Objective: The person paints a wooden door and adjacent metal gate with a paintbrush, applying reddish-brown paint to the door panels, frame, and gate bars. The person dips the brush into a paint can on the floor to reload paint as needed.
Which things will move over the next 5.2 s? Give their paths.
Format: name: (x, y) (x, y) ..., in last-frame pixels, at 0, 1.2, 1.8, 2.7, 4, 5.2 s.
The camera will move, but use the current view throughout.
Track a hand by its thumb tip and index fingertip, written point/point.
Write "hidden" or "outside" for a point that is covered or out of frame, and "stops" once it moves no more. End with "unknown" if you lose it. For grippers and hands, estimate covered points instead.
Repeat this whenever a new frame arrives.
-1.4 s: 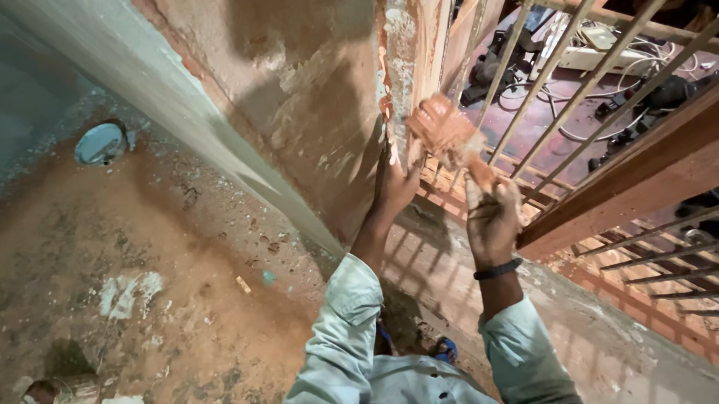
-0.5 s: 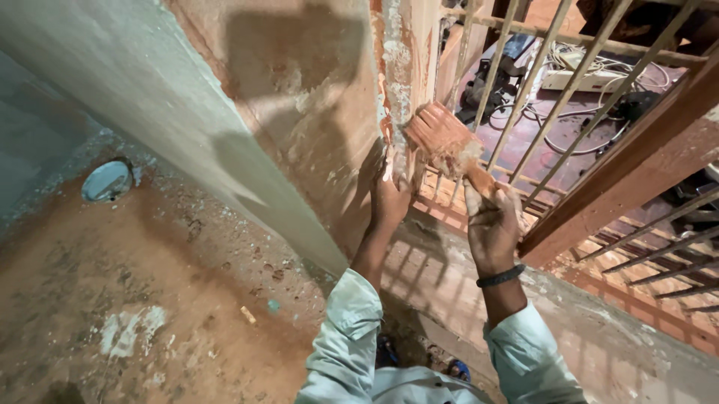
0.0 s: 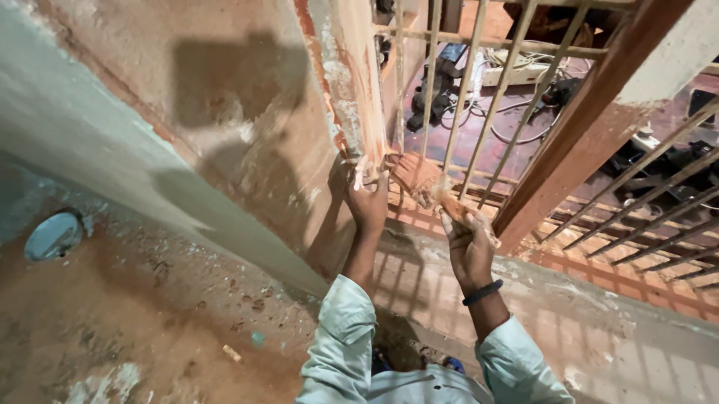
wooden-handled paintbrush: (428, 186) (414, 180) (404, 147) (413, 198) (412, 195) (411, 179)
left hand: (381, 172)/(368, 157) (368, 159)/(354, 143) (361, 159)/(354, 141) (368, 159)/(361, 142) (370, 158)/(348, 140) (372, 158)/(358, 140)
right hand: (471, 216)/(469, 210) (457, 208)/(453, 200) (441, 169)/(435, 162) (440, 214)/(437, 205) (433, 214)/(430, 210) (444, 200)/(441, 193)

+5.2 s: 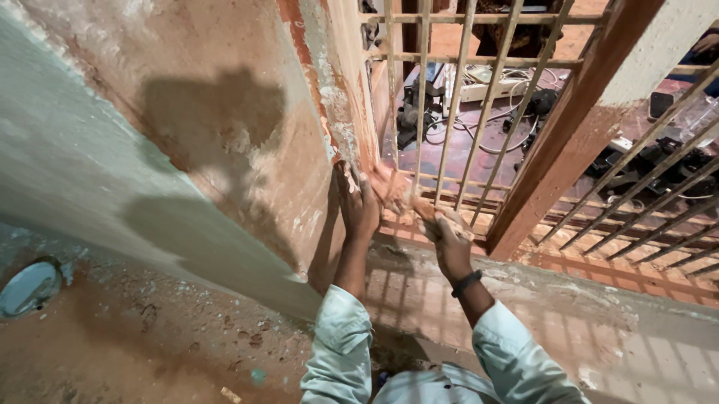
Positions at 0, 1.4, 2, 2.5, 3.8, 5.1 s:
wooden-handled paintbrush: (404, 194) (404, 196) (402, 170) (394, 220) (395, 215) (394, 231)
left hand: (364, 177)/(349, 161) (359, 177)/(345, 159) (352, 176)/(336, 159) (351, 186)/(344, 173) (356, 195)/(347, 179) (366, 198)/(359, 184)
right hand: (439, 211)/(435, 205) (430, 214)/(425, 209) (421, 207)/(419, 201) (410, 245)/(409, 236) (413, 235)/(408, 227) (407, 251)/(407, 243)

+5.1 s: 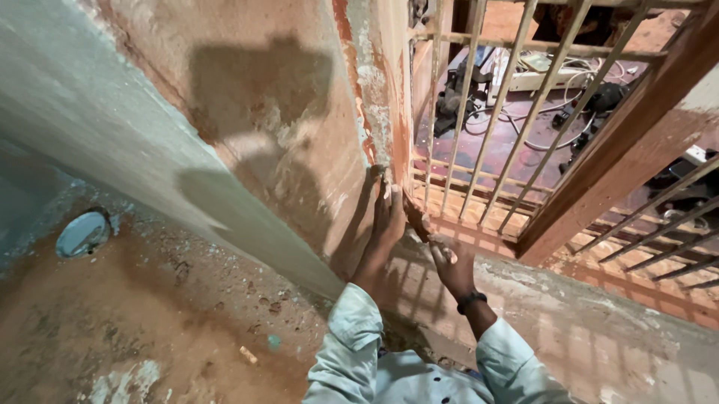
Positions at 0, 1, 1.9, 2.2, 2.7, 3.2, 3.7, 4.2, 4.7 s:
wooden-handled paintbrush: (420, 222) (418, 210) (434, 182) (422, 219) (421, 210) (428, 213) (426, 203) (429, 220) (437, 170)
left hand: (395, 186)/(390, 170) (392, 184)/(401, 181) (390, 184)/(390, 169) (396, 186)/(397, 174) (398, 186)/(404, 187) (393, 188)/(392, 177) (392, 182)/(392, 170) (396, 178)/(394, 164) (396, 180)/(386, 164)
right hand: (432, 244)/(432, 236) (426, 240)/(425, 229) (447, 226)/(446, 219) (430, 245)/(428, 237) (432, 237)/(431, 228) (444, 244)/(443, 237) (436, 228)/(435, 220) (440, 241)/(441, 232) (451, 213)/(451, 205)

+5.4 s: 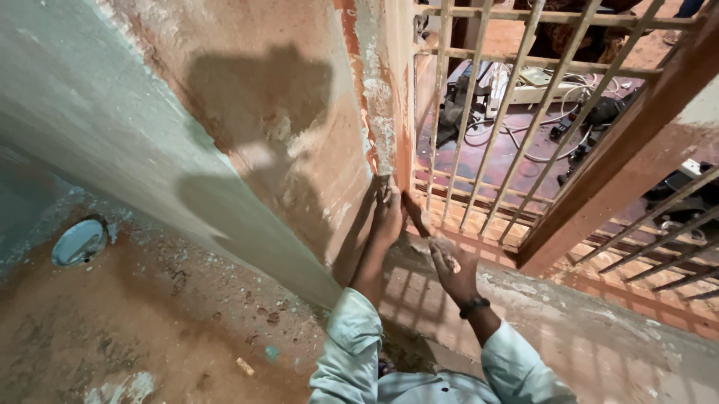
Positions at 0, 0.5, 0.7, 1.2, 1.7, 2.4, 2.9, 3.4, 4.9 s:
wooden-handled paintbrush: (421, 222) (432, 159) (422, 180) (428, 173) (434, 132) (430, 190) (421, 156) (434, 191) outside
left hand: (393, 185)/(392, 179) (388, 169)/(383, 152) (387, 158)/(386, 144) (392, 152)/(388, 138) (401, 152)/(386, 130) (396, 163)/(385, 133) (396, 167)/(378, 134) (393, 187)/(378, 157) (626, 384)/(657, 368)
right hand: (434, 250)/(434, 241) (445, 207)/(444, 200) (431, 211)/(430, 200) (440, 202)/(440, 190) (450, 179)/(450, 170) (442, 217)/(443, 208) (436, 199)/(435, 190) (465, 228)/(462, 221) outside

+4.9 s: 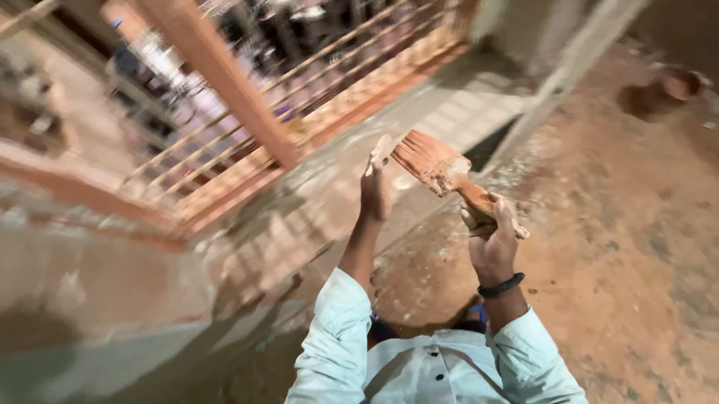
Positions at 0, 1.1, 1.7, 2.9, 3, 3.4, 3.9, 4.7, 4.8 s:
wooden-handled paintbrush: (447, 175) outside outside (666, 114) (675, 112) outside outside outside outside
left hand: (374, 163)/(384, 137) outside outside (676, 114)/(671, 91) (681, 110)/(671, 86) (702, 90)/(686, 68) (717, 32)/(695, 6) (662, 26)/(634, 5) (659, 21)/(630, 1)
right hand: (504, 204)/(493, 195) outside outside (689, 124)/(684, 123) (700, 124)/(696, 123) outside outside outside outside

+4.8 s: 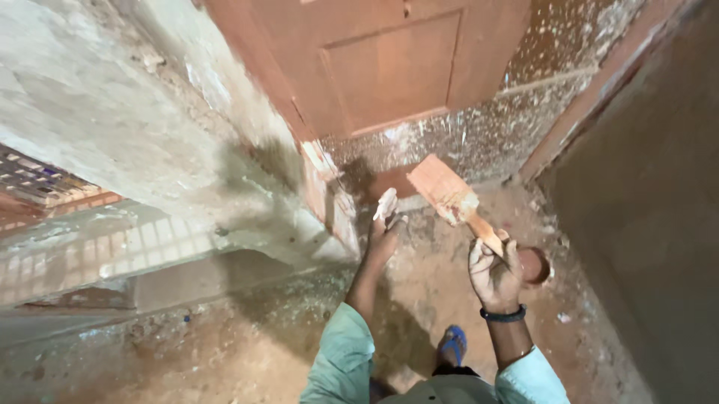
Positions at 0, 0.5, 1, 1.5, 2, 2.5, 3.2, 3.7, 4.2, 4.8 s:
wooden-handled paintbrush: (455, 203) (436, 168) (379, 169) (346, 176) (338, 168) (343, 169) (339, 163) (344, 156) (349, 165) (344, 145)
left hand: (406, 214)/(393, 184) (395, 182)/(382, 162) (339, 165)/(333, 157) (345, 179)/(344, 171) (339, 176)/(333, 169) (344, 170)/(335, 164) (343, 169)/(351, 170) (337, 166)/(333, 162) (341, 171)/(346, 179) (337, 166)/(337, 167)
right hand: (515, 239)/(504, 233) (517, 205)/(504, 205) (393, 199)/(390, 188) (352, 196)/(349, 195) (348, 174)/(343, 178) (357, 178)/(354, 182) (349, 170)/(343, 173) (350, 163)/(346, 167) (357, 169)/(351, 175) (357, 160)/(352, 164)

